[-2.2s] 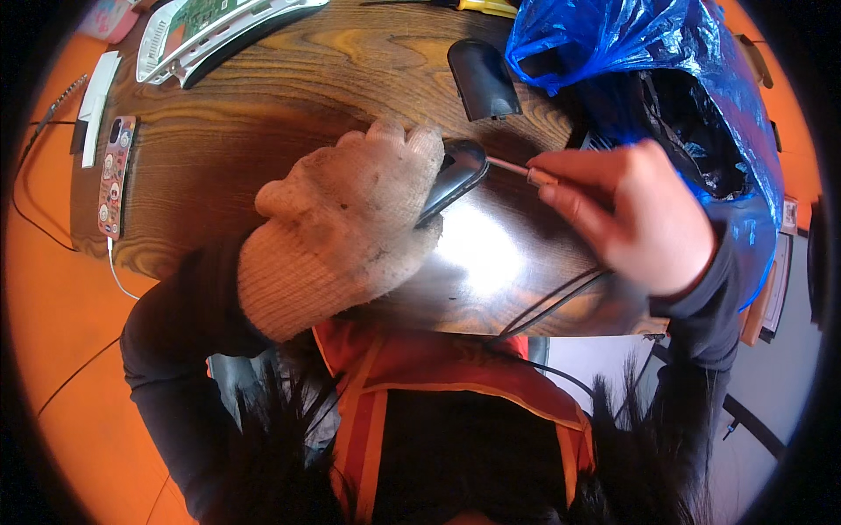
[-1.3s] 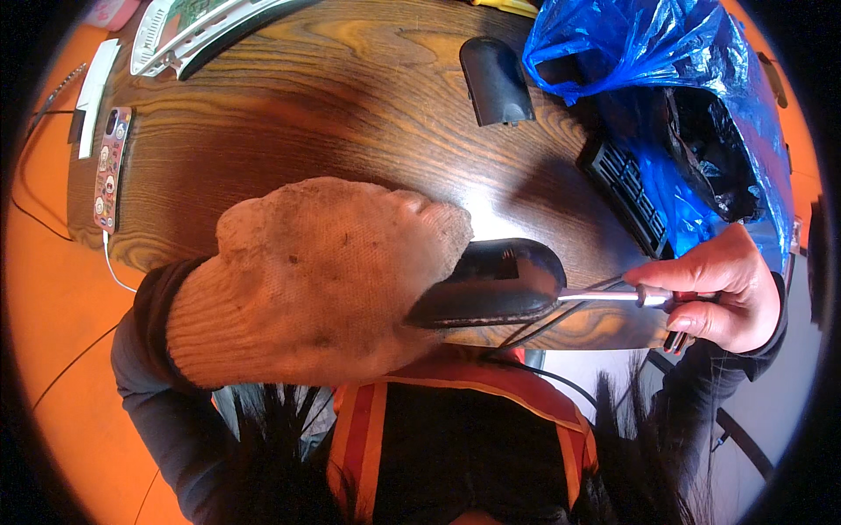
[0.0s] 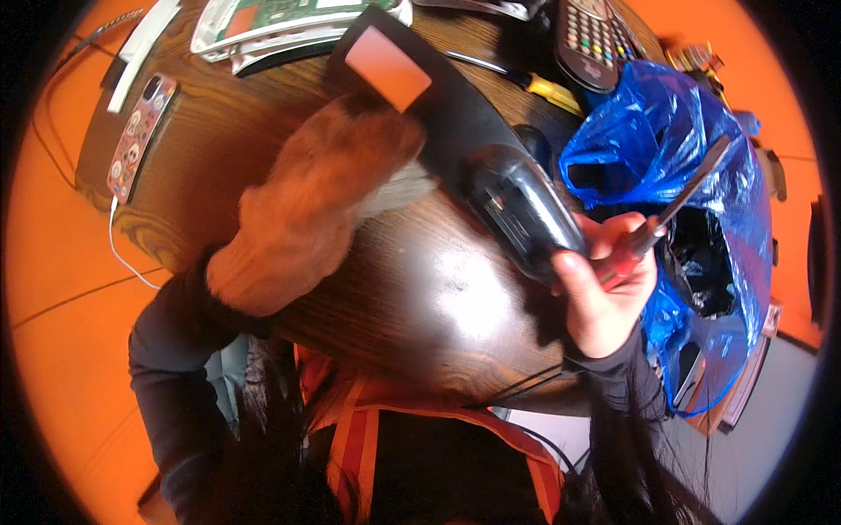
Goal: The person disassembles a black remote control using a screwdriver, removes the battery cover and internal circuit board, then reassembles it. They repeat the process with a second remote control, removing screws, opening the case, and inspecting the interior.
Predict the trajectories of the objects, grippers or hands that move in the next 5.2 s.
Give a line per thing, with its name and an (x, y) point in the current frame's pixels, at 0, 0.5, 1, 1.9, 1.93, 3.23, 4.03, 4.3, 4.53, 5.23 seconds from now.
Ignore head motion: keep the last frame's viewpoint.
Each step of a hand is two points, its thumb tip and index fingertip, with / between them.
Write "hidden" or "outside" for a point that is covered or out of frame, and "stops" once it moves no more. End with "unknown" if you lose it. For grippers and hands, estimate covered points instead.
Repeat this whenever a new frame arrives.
black remote control body (back shell): (460, 142) (413, 134) (368, 141) (364, 121) (363, 122) (360, 118) (366, 115) (369, 117) (373, 119) (410, 135)
red-handled screwdriver: (644, 236) (602, 226) (580, 249) (568, 258) (566, 255) (533, 218) (503, 215) (523, 234) (526, 227) (528, 217)
left hand: (381, 131)/(402, 127) (371, 8)/(438, 11) outside (309, 8)/(347, 20) (311, 9)/(349, 21) (291, 17)/(346, 19) (300, 28)/(337, 30) (294, 23)/(341, 23) (301, 31)/(342, 33) (327, 34)/(374, 28)
right hand: (548, 263)/(596, 251) (559, 254)/(565, 234) (580, 278)/(586, 237) (586, 287)/(573, 260) (586, 281)/(569, 258) (554, 234)/(533, 199) (543, 262)/(500, 228) (538, 257)/(513, 208) (535, 248)/(524, 206) (531, 239)/(521, 195)

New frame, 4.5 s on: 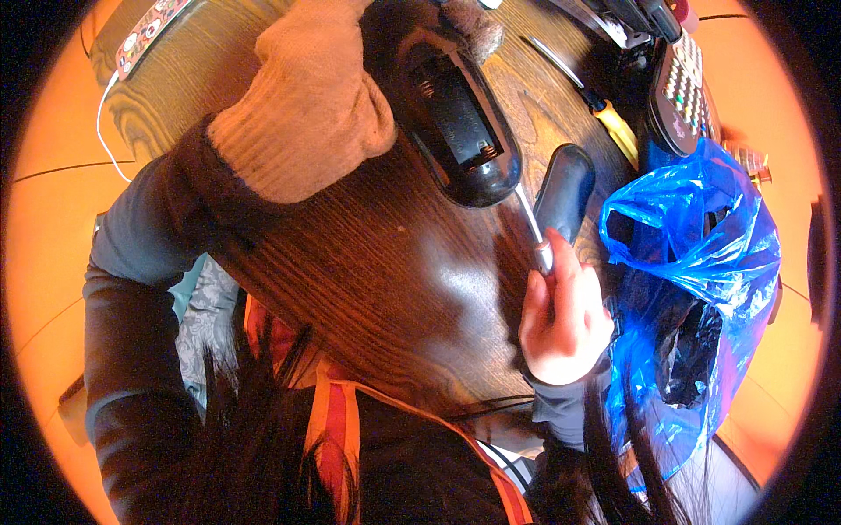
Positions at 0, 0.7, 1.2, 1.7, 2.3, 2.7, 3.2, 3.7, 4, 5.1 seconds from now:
black remote control body (back shell): (434, 72) (472, 106) (467, 149) (468, 123) (475, 176) (459, 141) (465, 159) (468, 166) (476, 154) (459, 153)
red-handled screwdriver: (543, 253) (550, 244) (500, 304) (543, 286) (508, 323) (512, 283) (524, 281) (517, 288) (533, 284) (532, 301)
left hand: outside outside (472, 18)/(494, 36) (485, 24)/(510, 42) (550, 117)/(557, 128) (480, 68)/(469, 30) (487, 53)/(505, 81) (492, 76)/(509, 110) (507, 7)/(531, 41) outside
right hand: (542, 277)/(551, 232) (543, 267)/(554, 219) (511, 324)/(506, 281) (532, 312)/(552, 261) (524, 347)/(519, 298) (520, 303)/(520, 254) (533, 304)/(531, 257) (522, 316)/(526, 269) (543, 306)/(545, 262) (535, 328)/(544, 283)

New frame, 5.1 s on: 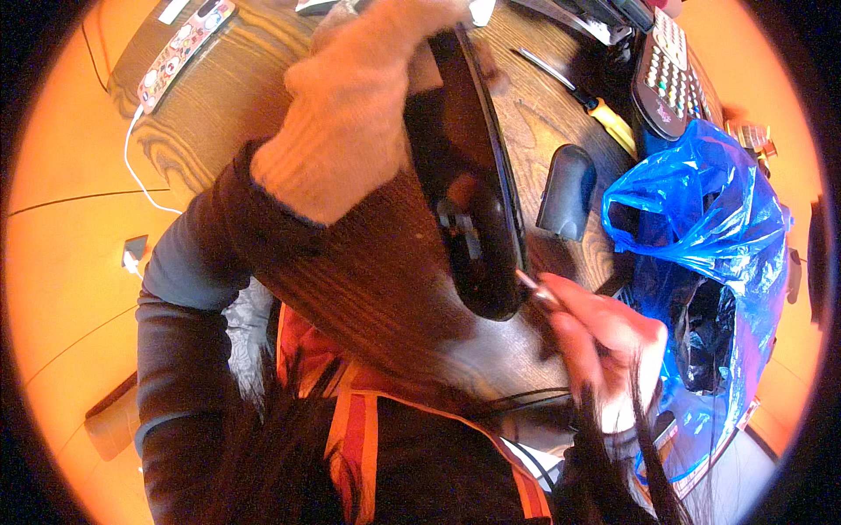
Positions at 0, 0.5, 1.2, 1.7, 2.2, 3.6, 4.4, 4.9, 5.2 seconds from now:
black remote control body (back shell): (463, 164) (457, 196) (593, 177) (574, 184) (464, 168) (480, 194) (468, 202) (481, 196) (482, 178)
red-handled screwdriver: (543, 295) (538, 201) hidden hidden (522, 235) (536, 250) (600, 305) (554, 269) (525, 218)
left hand: (411, 14)/(441, 11) (458, 18)/(487, 42) (585, 247)/(629, 168) (542, 240)/(560, 175) (396, 219)/(451, 149) (413, 270)/(442, 140) (378, 228)/(452, 154) (395, 250)/(438, 150) (409, 242)/(437, 136)
right hand: (548, 321)/(552, 277) (555, 265)/(545, 200) (525, 308)/(581, 191) (500, 312)/(576, 206) (540, 273)/(558, 225) (532, 277)/(556, 241) (616, 346)/(625, 303) (570, 314)/(573, 273) (548, 251)/(547, 234)

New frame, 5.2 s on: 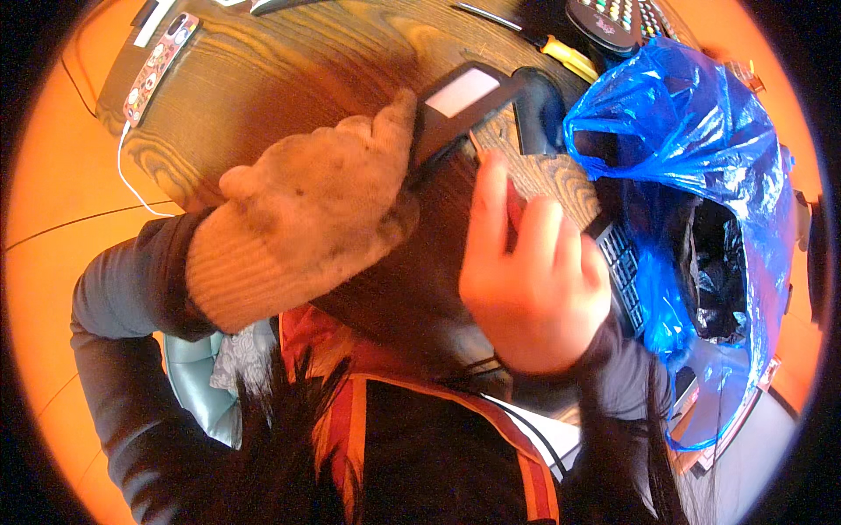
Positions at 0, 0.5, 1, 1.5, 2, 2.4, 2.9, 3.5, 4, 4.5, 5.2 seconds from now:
black remote control body (back shell): (440, 129) (438, 123) (428, 119) (432, 124) (433, 127) (429, 121) (422, 122) (404, 107) (412, 107) (385, 81) (380, 85)
red-handled screwdriver: (484, 157) (508, 126) (627, 159) (576, 169) (590, 162) (557, 156) (525, 193) (562, 150) (525, 146) (579, 130) (536, 166)
left hand: (376, 201)/(391, 97) (378, 182)/(394, 101) (370, 186)/(405, 105) (362, 183)/(407, 137) (386, 169)/(389, 105) (382, 172)/(387, 104) (363, 179)/(387, 92) (356, 162)/(391, 108) (378, 161)/(389, 92) (333, 127)/(341, 106) (321, 111)/(355, 116)
right hand: (513, 187)/(512, 171) (550, 161)/(530, 128) (671, 197)/(646, 140) (640, 226)/(603, 169) (645, 216)/(618, 156) (627, 207)/(587, 152) (574, 222)/(545, 182) (591, 189)/(571, 136) (574, 174)/(547, 131) (600, 164)/(588, 108) (552, 240)/(556, 177)

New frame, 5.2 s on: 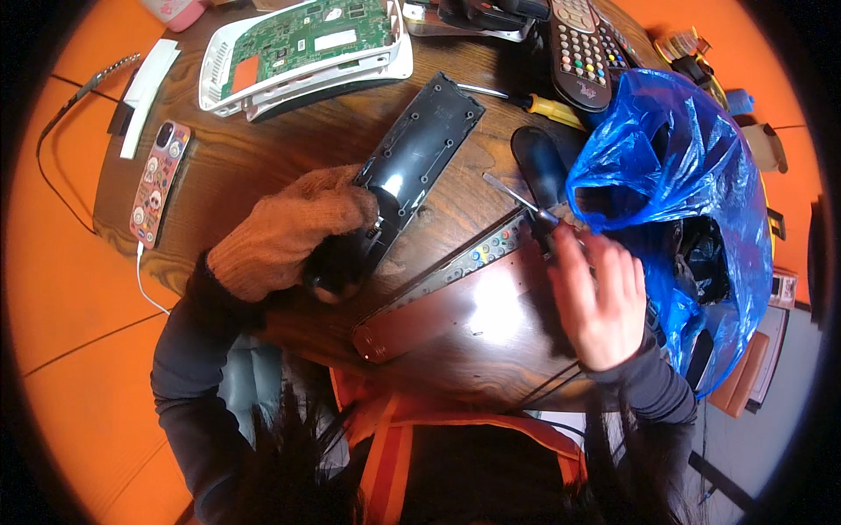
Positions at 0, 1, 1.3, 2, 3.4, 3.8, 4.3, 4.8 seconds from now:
black remote control body (back shell): (394, 177) (413, 157) (418, 155) (415, 159) (407, 152) (427, 151) stops
red-handled screwdriver: (544, 218) (514, 185) stops
long green and brown circuit board: (453, 308) (492, 297) (468, 290) (461, 273) (641, 213) (615, 231) (611, 234) (609, 236)
left hand: (353, 216)/(374, 207) (400, 156)/(395, 141) (389, 168)/(391, 140) (390, 185)/(394, 152) (378, 171)/(386, 144) (373, 140)/(406, 137) (394, 176)/(420, 148) (392, 179)/(424, 150)
right hand: (570, 274)/(563, 224) (537, 280)/(518, 250) (498, 283)/(504, 281) (494, 272)/(499, 268) (570, 230)/(589, 199) (586, 238)/(603, 221) stops

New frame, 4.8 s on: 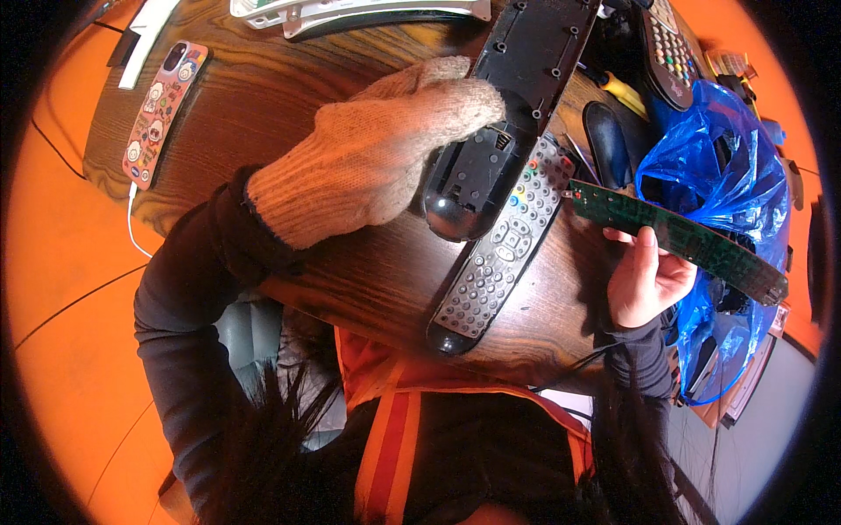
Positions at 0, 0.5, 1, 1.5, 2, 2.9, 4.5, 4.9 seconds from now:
black remote control body (back shell): (507, 108) (511, 108) (473, 145) (467, 175) (461, 174) (477, 110) (541, 87) (506, 71)
long green and brown circuit board: (681, 236) (681, 238) (658, 280) (544, 288) (538, 281) (507, 253) (578, 112) (556, 94)
left hand: (463, 126)/(497, 102) (452, 123)/(488, 100) (468, 69)/(477, 66) (494, 76)/(525, 90) (484, 77)/(503, 80) (441, 88)/(456, 85) (600, 201)/(601, 139) (549, 228)/(597, 163)
right hand: (642, 230)/(659, 218) (640, 230)/(665, 214) (645, 277)/(658, 236) (575, 263)/(577, 249) (574, 255)/(576, 238) (546, 249)/(544, 231) (592, 264)/(661, 169) (540, 268)/(578, 191)

